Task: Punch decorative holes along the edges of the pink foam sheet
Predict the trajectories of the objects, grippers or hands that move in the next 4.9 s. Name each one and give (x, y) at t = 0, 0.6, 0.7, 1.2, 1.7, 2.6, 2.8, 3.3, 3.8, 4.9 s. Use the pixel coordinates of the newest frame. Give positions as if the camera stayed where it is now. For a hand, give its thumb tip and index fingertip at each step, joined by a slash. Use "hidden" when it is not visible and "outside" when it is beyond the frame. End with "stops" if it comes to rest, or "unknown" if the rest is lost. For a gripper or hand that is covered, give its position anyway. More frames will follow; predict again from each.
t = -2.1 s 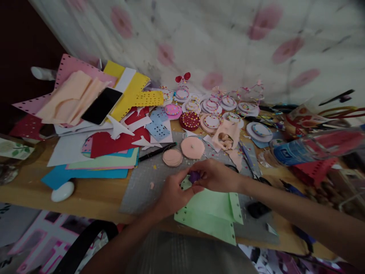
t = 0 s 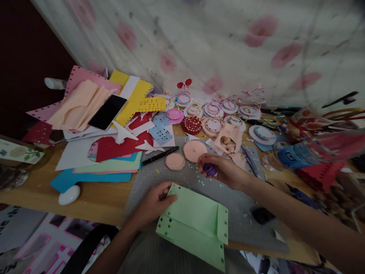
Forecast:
light green sheet with punched holes: (194, 225) (194, 224) (194, 224) (194, 224) (191, 217) (202, 202) (202, 202) (202, 202) (190, 211) (131, 187)
left hand: (177, 197)/(180, 187) (177, 196)/(180, 187) (177, 196)/(180, 187) (177, 196)/(179, 186) (175, 193)/(176, 185) (202, 167)/(205, 165) (200, 166)/(203, 167) (195, 166)/(201, 166) (167, 195)/(172, 194) (107, 185)/(98, 191)
right hand: (200, 159)/(201, 163) (198, 165)/(195, 164) (199, 165)/(197, 164) (200, 171)/(200, 171) (198, 170)/(201, 172) (207, 161)/(204, 170) (208, 160)/(205, 166) (217, 154)/(213, 161) (202, 193)/(197, 188) (243, 186)/(238, 185)

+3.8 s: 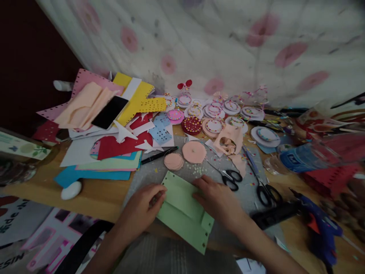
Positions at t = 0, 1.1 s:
light green sheet with punched holes: (184, 211) (127, 184)
left hand: (163, 194)/(168, 193) (104, 182)/(96, 187)
right hand: (199, 193)/(194, 188) (239, 187)/(235, 186)

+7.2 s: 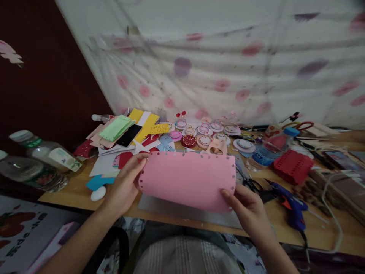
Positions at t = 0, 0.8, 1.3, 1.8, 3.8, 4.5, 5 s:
pink foam sheet with punched holes: (188, 180) (201, 214) (202, 222) (200, 242) (205, 218) (198, 210) (196, 191)
left hand: (150, 159)/(150, 155) (164, 210)/(161, 185) (163, 199)/(164, 203) (179, 204)/(177, 217) (174, 197)/(178, 202) (173, 179)/(173, 185) (169, 173)/(169, 171)
right hand: (220, 190)/(215, 192) (237, 212)/(232, 206) (242, 204)/(241, 203) unknown

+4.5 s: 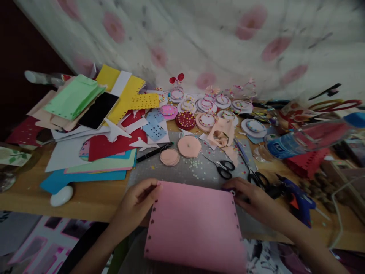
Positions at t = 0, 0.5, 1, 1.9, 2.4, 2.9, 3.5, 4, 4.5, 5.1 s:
small purple craft punch: hidden hidden (244, 184) (239, 157) stops
pink foam sheet with punched holes: (195, 226) (196, 214) (168, 238) (174, 222) (175, 222) (171, 229) (181, 226) (193, 246) (190, 234) (187, 230)
small green craft punch: hidden hidden hidden hidden hidden hidden hidden (228, 133) (228, 133) (220, 144)
peach scrap with circular cutouts: (222, 134) (222, 134) (222, 134) (222, 134) (222, 134) (218, 130) (224, 132) (223, 132) (248, 114) (249, 135)
left hand: (162, 187)/(162, 191) (155, 184)/(155, 175) (131, 209)/(132, 207) (150, 198)/(151, 189) (148, 196)/(149, 188) (142, 205)/(143, 196) (160, 198)/(163, 201) (157, 231)/(159, 234) (154, 222)/(156, 222) (160, 211)/(154, 221)

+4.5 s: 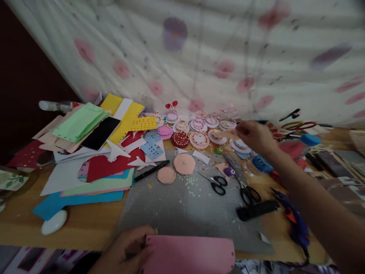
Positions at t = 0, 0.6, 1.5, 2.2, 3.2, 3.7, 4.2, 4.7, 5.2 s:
pink foam sheet with punched holes: (189, 256) (186, 250) (193, 236) (196, 244) (200, 244) (204, 247) (199, 240) (195, 234) (193, 232)
small green craft punch: (219, 151) (212, 161) (191, 192) (186, 215) (193, 235) (188, 215) (184, 204) (182, 196) (180, 192)
peach scrap with circular cutouts: (231, 136) (235, 152) stops
left hand: (154, 244)/(155, 245) (159, 230)/(153, 243) (171, 214)/(174, 208) (172, 219)/(176, 221) (179, 236)/(185, 236) (177, 217)/(180, 216) (175, 204)/(177, 206) (187, 207)/(185, 186) (184, 200)/(184, 185)
right hand: (239, 132)/(235, 132) (217, 150)/(216, 149) (196, 193)/(187, 183) (186, 234)/(181, 214) (192, 260)/(184, 234) (185, 234)/(182, 218) (181, 217)/(181, 210) (183, 206)/(180, 202) (181, 197)/(177, 197)

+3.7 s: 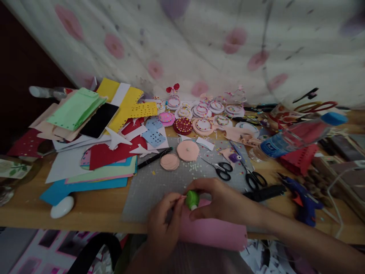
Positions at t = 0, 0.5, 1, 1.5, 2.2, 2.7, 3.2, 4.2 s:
pink foam sheet with punched holes: (210, 229) (204, 222) (200, 217) (198, 215) (196, 213) (194, 223) (196, 224) (200, 216)
small green craft punch: (192, 199) (188, 189) (187, 182) (184, 177) (189, 166) (198, 172) (195, 164) (197, 181)
left hand: (181, 201)/(185, 200) (179, 189)/(181, 191) (191, 192)/(188, 171) (188, 185)/(188, 170) (176, 201)/(176, 196) (174, 216)/(175, 211) (177, 218)/(179, 212) (178, 202)/(177, 213)
right hand: (190, 217)/(187, 202) (186, 202)/(185, 195) (187, 191)/(184, 188) (185, 183)/(180, 182) (189, 173)/(186, 170) (186, 168)/(183, 167) (183, 170)/(189, 171) (197, 192)/(190, 177)

